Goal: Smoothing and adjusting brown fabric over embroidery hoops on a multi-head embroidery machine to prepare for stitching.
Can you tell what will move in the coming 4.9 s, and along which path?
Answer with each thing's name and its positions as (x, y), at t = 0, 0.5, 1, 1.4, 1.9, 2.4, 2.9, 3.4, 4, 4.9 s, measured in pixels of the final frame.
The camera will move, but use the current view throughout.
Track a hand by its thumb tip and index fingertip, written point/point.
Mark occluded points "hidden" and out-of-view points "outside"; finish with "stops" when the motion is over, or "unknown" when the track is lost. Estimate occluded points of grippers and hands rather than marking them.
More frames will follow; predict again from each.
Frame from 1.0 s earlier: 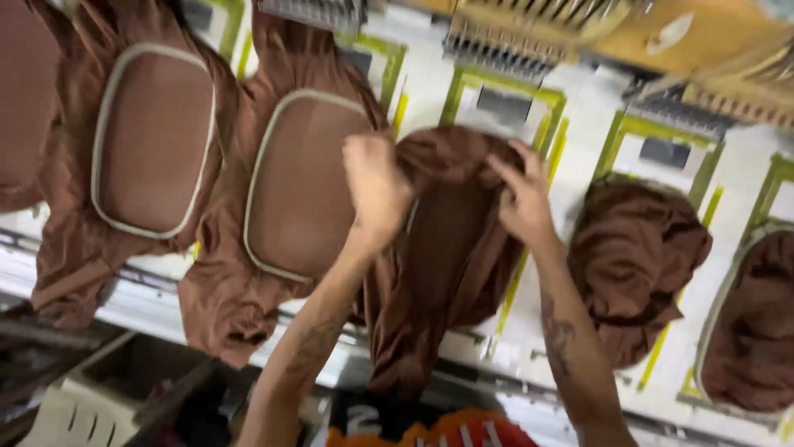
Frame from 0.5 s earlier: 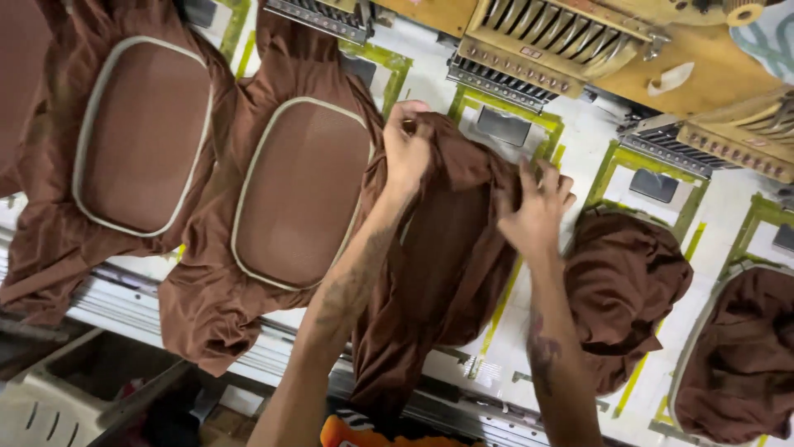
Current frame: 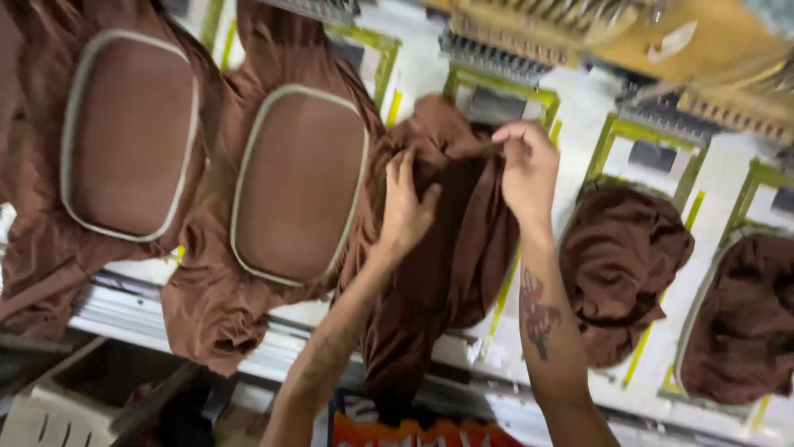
brown shirt: (437, 242) (428, 253) (428, 258) (436, 261) (428, 238) (436, 227) (432, 229) (434, 254) (414, 246) (431, 247)
left hand: (438, 188)/(413, 149) (432, 284)/(429, 288) (439, 227)/(438, 192) (424, 255)/(423, 244) (422, 127)/(422, 138) (398, 52)/(388, 49) (411, 94)/(392, 82) (350, 313)/(342, 308) (409, 429)/(408, 412) (368, 292)/(348, 276)
right hand: (511, 135)/(495, 136) (477, 207)/(487, 176) (495, 217)/(503, 208) (448, 233)/(461, 176) (427, 107)/(435, 50) (515, 226)/(535, 197) (436, 136)/(451, 100) (498, 260)/(477, 232) (456, 281)/(444, 257) (381, 163)/(381, 159)

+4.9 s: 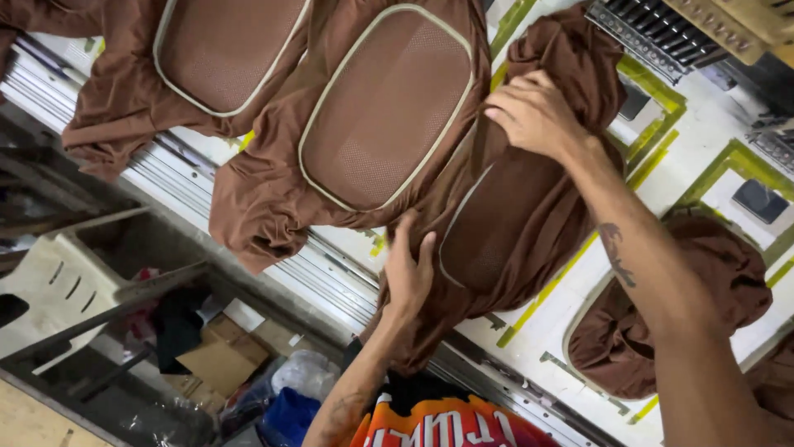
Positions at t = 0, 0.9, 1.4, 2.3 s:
left hand: (429, 236)/(412, 214) (418, 207)/(409, 209) (507, 155)/(497, 114) (545, 31)/(537, 9)
right hand: (488, 109)/(488, 105) (478, 100)/(494, 96) (515, 85)/(524, 85) (576, 74)/(589, 55)

